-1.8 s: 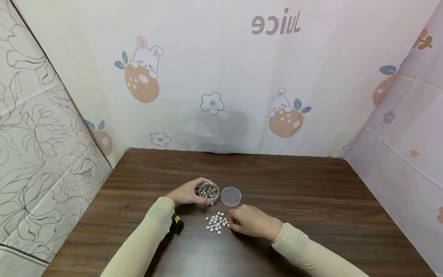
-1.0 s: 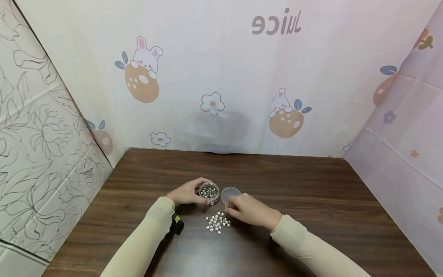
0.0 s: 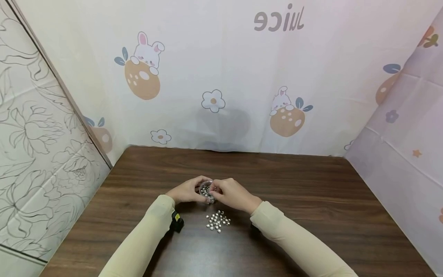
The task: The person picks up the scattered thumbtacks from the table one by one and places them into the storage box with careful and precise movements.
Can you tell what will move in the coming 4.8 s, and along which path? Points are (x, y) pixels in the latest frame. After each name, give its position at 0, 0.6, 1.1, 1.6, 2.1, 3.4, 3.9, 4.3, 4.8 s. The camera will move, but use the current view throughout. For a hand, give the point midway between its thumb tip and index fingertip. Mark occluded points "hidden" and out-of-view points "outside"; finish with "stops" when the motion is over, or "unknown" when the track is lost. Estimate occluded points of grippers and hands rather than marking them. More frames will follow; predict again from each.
silver thumbtack: hidden hidden hidden hidden (228, 218) (228, 217) (226, 212) (221, 202) (215, 192)
right hand: (217, 194) (218, 194) (226, 203) (231, 213) (235, 219) (237, 218) (233, 213) (228, 204) (221, 195)

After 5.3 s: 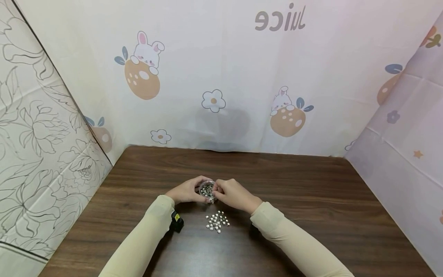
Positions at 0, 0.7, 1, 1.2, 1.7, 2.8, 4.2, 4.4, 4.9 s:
silver thumbtack: (222, 212) (222, 212) (222, 212) (222, 212) (222, 213) (221, 211) (213, 192) (211, 192) (209, 190)
right hand: (219, 194) (227, 204) (228, 209) (229, 211) (229, 213) (230, 211) (219, 195) (217, 194) (216, 193)

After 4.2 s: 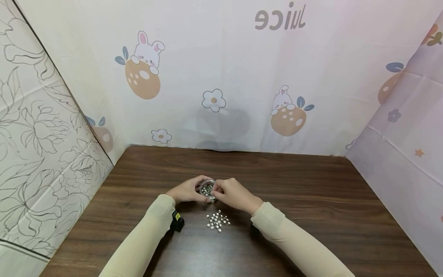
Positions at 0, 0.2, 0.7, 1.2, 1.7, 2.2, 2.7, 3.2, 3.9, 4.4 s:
silver thumbtack: (229, 223) (229, 223) (229, 223) (229, 223) (229, 223) (229, 223) (227, 223) (228, 222) (228, 218) (227, 214)
right hand: (219, 195) (218, 193) (216, 192) (219, 193) (228, 203) (233, 218) (235, 224) (236, 222) (235, 218) (234, 215)

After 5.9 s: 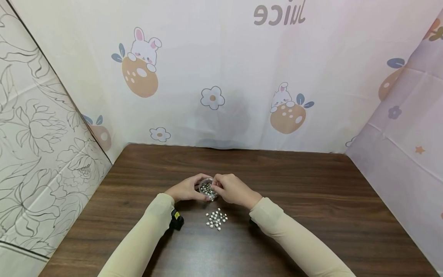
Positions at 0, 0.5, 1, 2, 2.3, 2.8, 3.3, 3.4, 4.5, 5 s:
silver thumbtack: (225, 215) (225, 215) (225, 215) (225, 215) (224, 215) (224, 215) (225, 215) (225, 215) (218, 191) (211, 190)
right hand: (219, 188) (216, 190) (218, 191) (230, 212) (231, 216) (232, 216) (233, 213) (233, 213) (225, 193) (218, 191)

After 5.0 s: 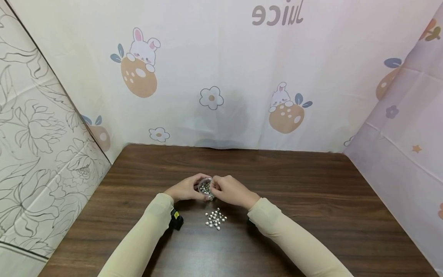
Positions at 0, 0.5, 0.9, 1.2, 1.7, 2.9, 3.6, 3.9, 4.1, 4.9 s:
silver thumbtack: (226, 218) (226, 218) (226, 218) (226, 218) (226, 218) (226, 217) (225, 216) (225, 214) (225, 211) (215, 190)
right hand: (217, 191) (214, 191) (215, 188) (223, 197) (231, 210) (235, 217) (236, 215) (235, 213) (233, 210) (221, 192)

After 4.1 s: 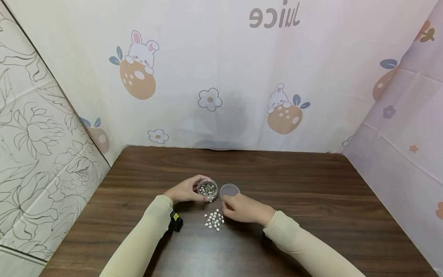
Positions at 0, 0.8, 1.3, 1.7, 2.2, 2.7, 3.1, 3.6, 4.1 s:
silver thumbtack: (224, 212) (214, 191) (207, 190) hidden hidden hidden hidden hidden hidden
right hand: (232, 211) (220, 193) (214, 193) (214, 191) (223, 203) (228, 215) stops

